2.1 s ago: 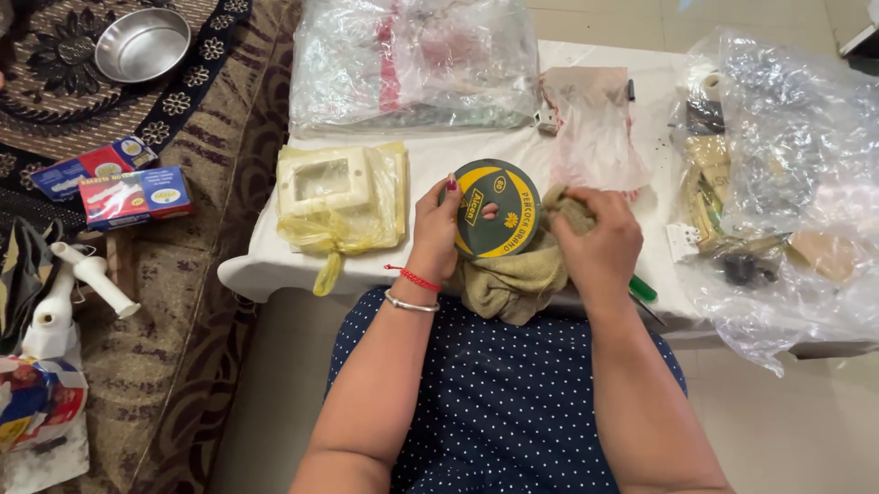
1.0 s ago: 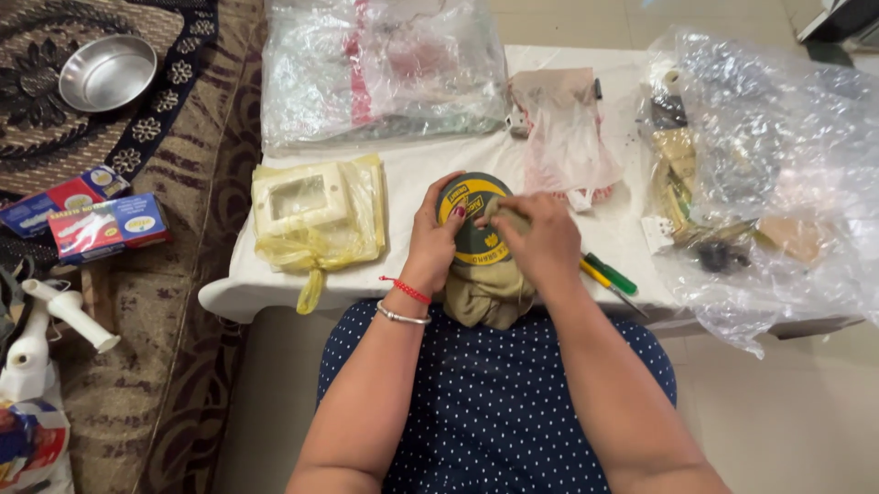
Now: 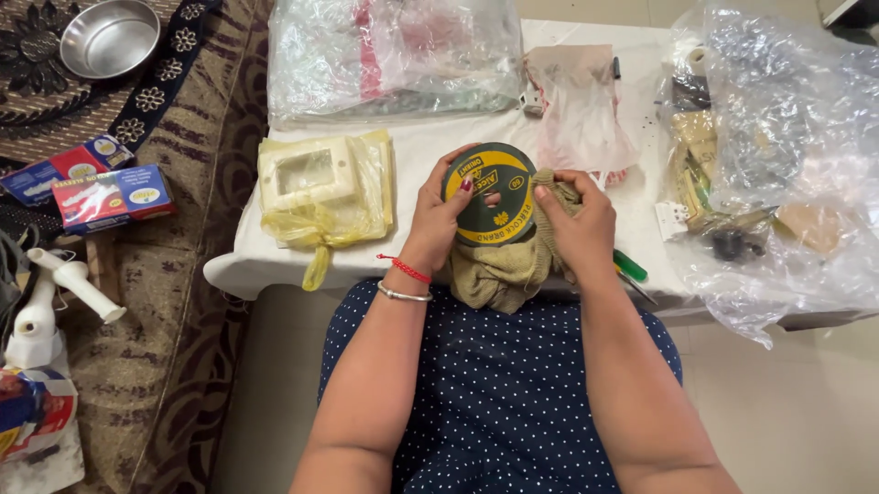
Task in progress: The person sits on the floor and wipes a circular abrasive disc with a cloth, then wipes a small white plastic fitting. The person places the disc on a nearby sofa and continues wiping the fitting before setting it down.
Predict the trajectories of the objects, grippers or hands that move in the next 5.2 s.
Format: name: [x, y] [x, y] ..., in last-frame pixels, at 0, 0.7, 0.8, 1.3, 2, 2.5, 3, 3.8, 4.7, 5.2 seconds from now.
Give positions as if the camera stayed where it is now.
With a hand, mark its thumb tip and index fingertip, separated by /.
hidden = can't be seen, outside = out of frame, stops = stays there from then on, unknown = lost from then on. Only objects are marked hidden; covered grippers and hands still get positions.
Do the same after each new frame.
abrasive disc with green-yellow label and brown back: [490, 198] [486, 175] [482, 172] [490, 197] [490, 196] [494, 196] [487, 200] [500, 200] [502, 191] [460, 167]
khaki wiping cloth: [508, 269] [513, 256] [508, 255] [501, 273] [503, 270] [505, 270] [574, 224] [574, 237] [561, 244] [526, 250]
left hand: [473, 181]/[477, 149] [474, 186]/[470, 169] [467, 182]/[463, 166] [477, 196]/[474, 175] [479, 199]/[471, 174] [479, 199]/[457, 168] [575, 288]/[551, 210] [522, 230]/[512, 178] [493, 227]/[500, 183] [417, 173]/[439, 151]
right hand: [540, 191]/[553, 178] [536, 194]/[544, 181] [534, 194]/[547, 177] [520, 214]/[529, 195] [516, 204]/[525, 186] [530, 215]/[540, 193] [599, 173]/[605, 160] [668, 165]/[663, 160] [643, 170]/[639, 165] [608, 182]/[613, 170]

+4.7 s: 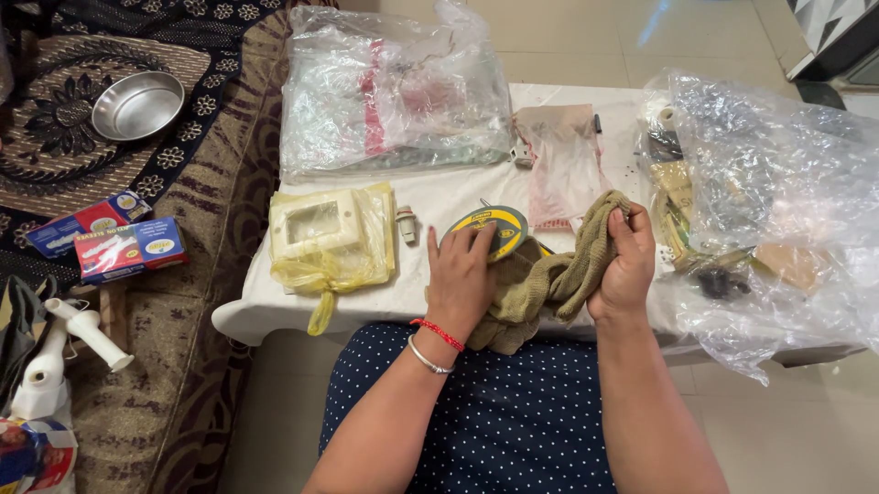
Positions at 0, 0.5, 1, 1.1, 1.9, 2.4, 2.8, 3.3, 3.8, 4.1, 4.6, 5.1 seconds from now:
abrasive disc with green-yellow label and brown back: [492, 233] [452, 212] [487, 222] [485, 223] [486, 222] [493, 224] [483, 221] [489, 226] [469, 227] [489, 229] stops
khaki wiping cloth: [549, 281] [516, 287] [497, 313] [494, 313] [491, 331] [500, 316] [489, 333] [498, 319] [494, 311] [484, 326] [495, 317] [498, 316]
left hand: [485, 266]/[490, 225] [412, 218]/[433, 198] [436, 223]/[473, 207] [439, 226]/[475, 211] [458, 224]/[480, 213] [471, 227]/[494, 219] [458, 225]/[483, 216] [468, 227]/[490, 219] [443, 220]/[463, 211] [469, 225]/[486, 226] [464, 225]/[487, 226] [473, 228]/[494, 231]
right hand: [618, 211]/[615, 207] [587, 223]/[592, 212] [503, 254]/[511, 232] [491, 265]/[495, 243] [485, 271]/[487, 250] [511, 248]/[522, 230] [480, 268]/[487, 246] [500, 255]/[505, 235] [517, 265]/[505, 244] [483, 285]/[470, 267] [513, 268]/[505, 246] [516, 254]/[515, 234]

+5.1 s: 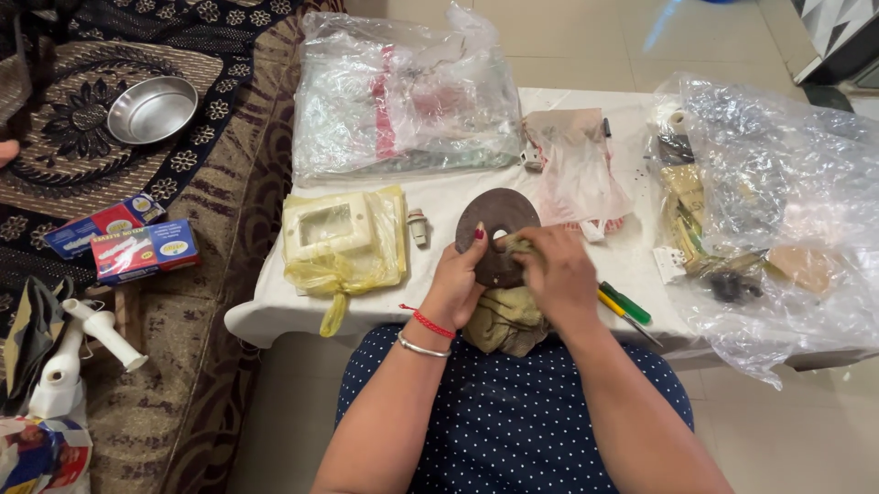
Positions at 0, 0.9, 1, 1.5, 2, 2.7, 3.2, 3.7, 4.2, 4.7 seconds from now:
khaki wiping cloth: [505, 317] [507, 316] [512, 313] [513, 314] [513, 316] [495, 324] [491, 327] [509, 317] stops
right hand: [523, 254]/[522, 235] [529, 259]/[524, 239] [532, 249]/[533, 230] [528, 253]/[529, 233] [530, 253]/[529, 232] [498, 285]/[491, 266] [492, 289]/[482, 270] [522, 264]/[521, 241] [531, 257]/[533, 234] [527, 267]/[523, 245]

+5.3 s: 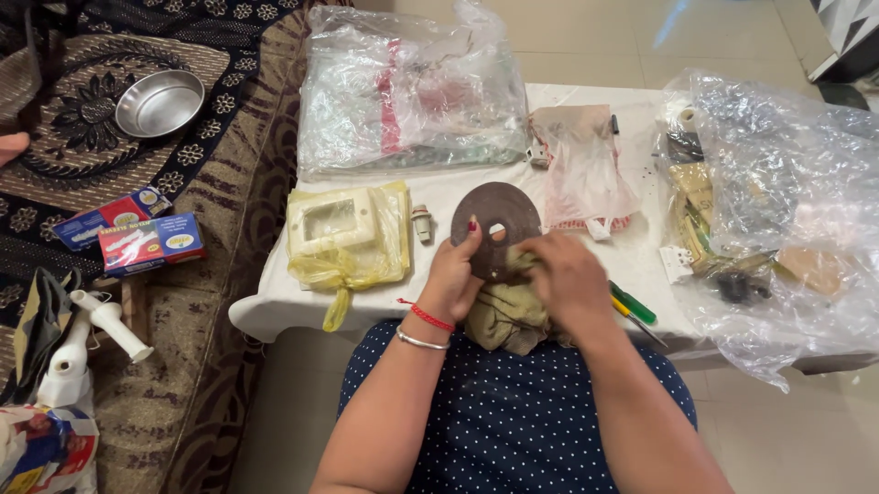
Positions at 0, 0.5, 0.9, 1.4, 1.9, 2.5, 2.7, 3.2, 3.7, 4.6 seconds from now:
abrasive disc with green-yellow label and brown back: [496, 232] [493, 228] [500, 225] [498, 207] [506, 221] [501, 224] [513, 228] [505, 224] [511, 227] [504, 224]
khaki wiping cloth: [510, 310] [525, 305] [526, 303] [534, 300] [516, 312] [511, 313] [521, 310] [516, 316] [531, 306] [519, 313]
left hand: [474, 222]/[494, 222] [465, 214]/[486, 213] [449, 209]/[483, 203] [480, 221]/[502, 203] [486, 228]/[512, 221] [479, 227]/[505, 221] [496, 234]/[516, 228] [483, 229]/[508, 222] [490, 230]/[514, 226] [485, 230]/[506, 223]
right hand: [533, 269]/[523, 250] [540, 247]/[547, 229] [546, 237]/[558, 222] [558, 230]/[567, 220] [522, 247]/[520, 228] [512, 262]/[515, 243] [538, 236]/[549, 224] [518, 264]/[531, 248] [556, 231]/[571, 225] [528, 258]/[539, 246]

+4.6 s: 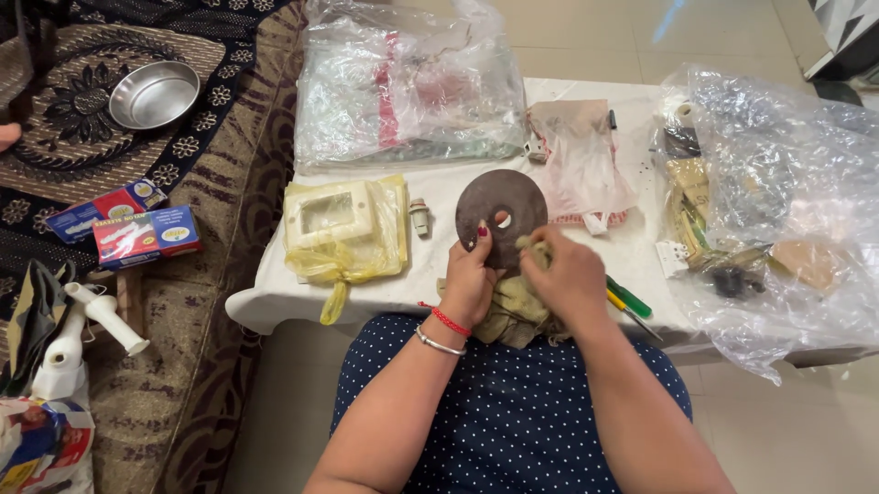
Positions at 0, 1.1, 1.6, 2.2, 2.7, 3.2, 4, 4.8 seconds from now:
abrasive disc with green-yellow label and brown back: [501, 218] [512, 221] [505, 219] [511, 220] [511, 219] [508, 205] [522, 221] [520, 224]
khaki wiping cloth: [516, 307] [527, 303] [511, 310] [541, 290] [533, 294] [532, 293] [520, 306] [515, 306]
left hand: [483, 224]/[504, 217] [494, 227]/[514, 220] [487, 225]/[508, 216] [488, 221]/[506, 216] [468, 214]/[489, 202] [473, 217]/[489, 212] [496, 227]/[513, 222] [497, 229]/[514, 225]
right hand: [526, 252]/[536, 240] [557, 228]/[572, 219] [515, 265]/[521, 249] [598, 200]/[605, 198] [562, 223]/[577, 215] [562, 227]/[573, 219] [533, 227]/[545, 216] [521, 238]/[523, 221]

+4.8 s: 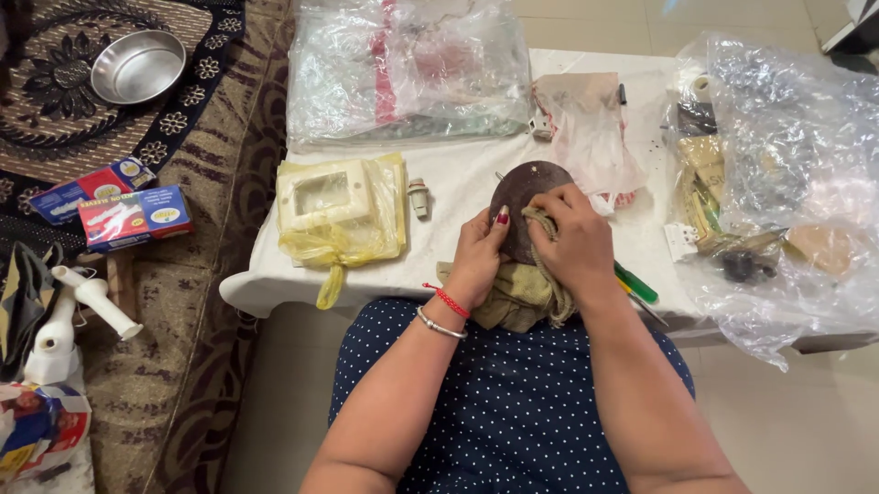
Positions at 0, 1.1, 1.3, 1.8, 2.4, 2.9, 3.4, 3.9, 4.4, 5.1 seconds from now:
khaki wiping cloth: [522, 291] [525, 293] [524, 293] [533, 286] [520, 296] [532, 289] [527, 294] [525, 295] [555, 278] [555, 278]
right hand: [530, 222]/[532, 204] [535, 224]/[537, 207] [531, 221]/[537, 204] [552, 233]/[551, 216] [525, 244]/[529, 228] [565, 231]/[561, 214] [548, 238]/[539, 227] [528, 243]/[539, 216] [593, 391]/[603, 353] [681, 428]/[698, 416]

